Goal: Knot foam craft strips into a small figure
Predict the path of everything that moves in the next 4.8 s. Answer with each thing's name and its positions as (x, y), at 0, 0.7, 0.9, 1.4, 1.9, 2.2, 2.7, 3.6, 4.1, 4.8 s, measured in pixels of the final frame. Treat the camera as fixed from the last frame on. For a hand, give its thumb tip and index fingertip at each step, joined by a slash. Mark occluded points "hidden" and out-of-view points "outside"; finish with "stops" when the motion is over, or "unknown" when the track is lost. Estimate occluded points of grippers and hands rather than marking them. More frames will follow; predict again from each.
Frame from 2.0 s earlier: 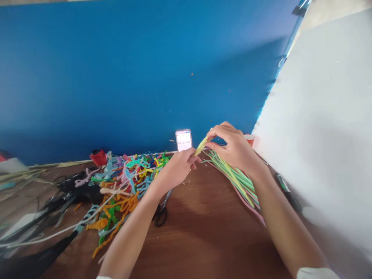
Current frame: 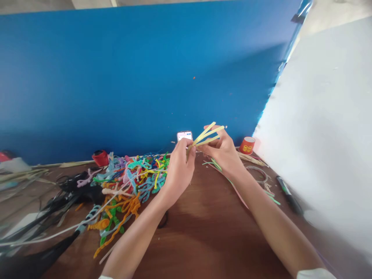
left hand: (194, 146)/(195, 151) (205, 152)/(198, 161) (206, 150)/(199, 161) (196, 150)/(197, 155) (196, 145)/(195, 153) (198, 147)/(196, 157) (196, 148)/(196, 155) (203, 148)/(199, 159) (206, 148)/(202, 159) (204, 149)/(201, 155)
right hand: (197, 145)/(204, 129) (208, 156)/(199, 154) (205, 152)/(202, 158) (197, 149)/(205, 157) (200, 147)/(203, 150) (207, 149)/(198, 154) (199, 147)/(199, 153) (206, 152)/(199, 150) (208, 154)/(202, 155) (200, 150)/(205, 157)

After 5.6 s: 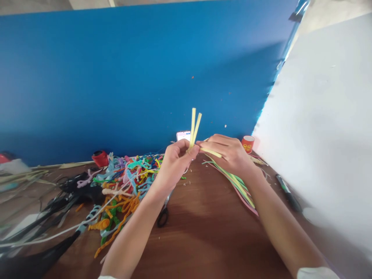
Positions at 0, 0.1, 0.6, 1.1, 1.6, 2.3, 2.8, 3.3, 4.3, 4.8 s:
right hand: (206, 150)/(196, 151) (204, 150)/(199, 153) (198, 146)/(202, 158) (205, 149)/(197, 146) (200, 146)/(203, 154) (201, 142)/(203, 147) (203, 147)/(196, 147) (197, 145)/(206, 157) (200, 153)/(207, 160) (205, 152)/(193, 148)

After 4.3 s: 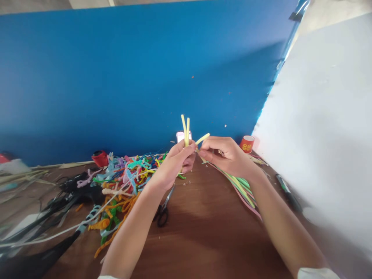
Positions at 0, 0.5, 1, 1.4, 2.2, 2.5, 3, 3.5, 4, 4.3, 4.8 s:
pale yellow twisted craft strip figure: (188, 143) (186, 145) (187, 145) (187, 145) (193, 143) (184, 145) (189, 145) (195, 145) (185, 145) (185, 146) (188, 146)
left hand: (200, 144)/(195, 150) (199, 145)/(194, 152) (202, 147)/(194, 156) (201, 146)/(193, 157) (195, 146)/(186, 158) (195, 144)/(192, 153) (202, 147)/(196, 158) (196, 148)/(185, 162) (197, 147)/(195, 153) (197, 146)/(194, 154) (200, 149)/(197, 157)
right hand: (199, 153)/(206, 160) (204, 152)/(192, 148) (209, 149)/(193, 149) (206, 150)/(197, 150) (195, 143)/(205, 155) (198, 148)/(196, 144) (203, 150)/(199, 152) (197, 144)/(207, 156) (203, 149)/(203, 151) (208, 150)/(197, 145) (204, 151)/(205, 158)

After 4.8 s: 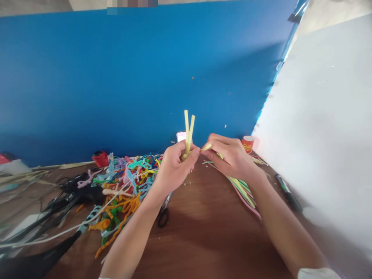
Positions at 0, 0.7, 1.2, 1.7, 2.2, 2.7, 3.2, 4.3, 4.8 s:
left hand: (200, 149)/(198, 157) (201, 151)/(199, 156) (199, 148)/(196, 157) (203, 149)/(197, 158) (197, 150)/(194, 159) (198, 147)/(196, 151) (197, 145)/(190, 154) (200, 149)/(198, 152) (198, 146)/(192, 153)
right hand: (204, 151)/(205, 158) (202, 151)/(212, 160) (209, 152)/(200, 149) (207, 152)/(200, 154) (201, 147)/(210, 158) (199, 147)/(202, 152) (204, 150)/(198, 147) (201, 144)/(206, 155) (205, 151)/(195, 148)

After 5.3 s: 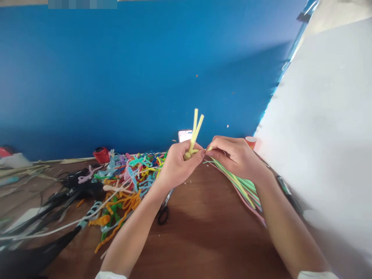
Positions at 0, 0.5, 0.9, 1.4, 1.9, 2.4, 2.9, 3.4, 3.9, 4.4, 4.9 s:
pale yellow twisted craft strip figure: (192, 145) (192, 143) (186, 142) (188, 143) (199, 149) (188, 143) (186, 142) (189, 142) (204, 150) (185, 141) (201, 146)
left hand: (206, 154)/(203, 158) (204, 150)/(202, 153) (202, 144)/(196, 149) (207, 149)/(199, 153) (204, 152)/(202, 156) (205, 145)/(203, 150) (203, 145)/(199, 152) (205, 150)/(200, 157) (201, 151)/(202, 157) (203, 146)/(199, 154) (198, 150)/(200, 154)
right hand: (208, 152)/(211, 157) (206, 143)/(214, 157) (211, 147)/(202, 146) (211, 150)/(204, 151) (208, 144)/(216, 158) (207, 147)/(211, 153) (210, 150)/(205, 147) (210, 147)/(209, 151) (206, 141)/(214, 155) (211, 150)/(202, 147) (204, 143)/(211, 154)

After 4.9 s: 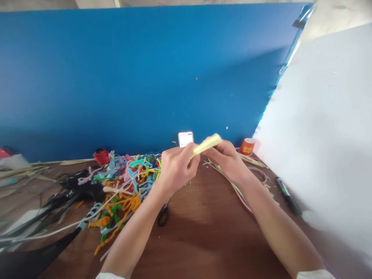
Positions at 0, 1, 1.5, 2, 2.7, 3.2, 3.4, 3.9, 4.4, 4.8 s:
pale yellow twisted craft strip figure: (199, 149) (182, 145) (188, 148) (181, 145) stops
left hand: (196, 153)/(198, 157) (199, 148)/(196, 155) (200, 153)/(200, 158) (198, 147)/(195, 155) (201, 152)/(199, 158) (199, 147)/(195, 155) (199, 147)/(196, 157) (200, 147)/(199, 152) stops
right hand: (202, 147)/(208, 157) (202, 152)/(199, 153) (201, 148)/(205, 159) (203, 153)/(204, 148) (205, 147)/(209, 159) (202, 153)/(201, 148) (203, 151)/(201, 151) (204, 149)/(203, 150) (206, 148)/(203, 155) (205, 149)/(201, 147)

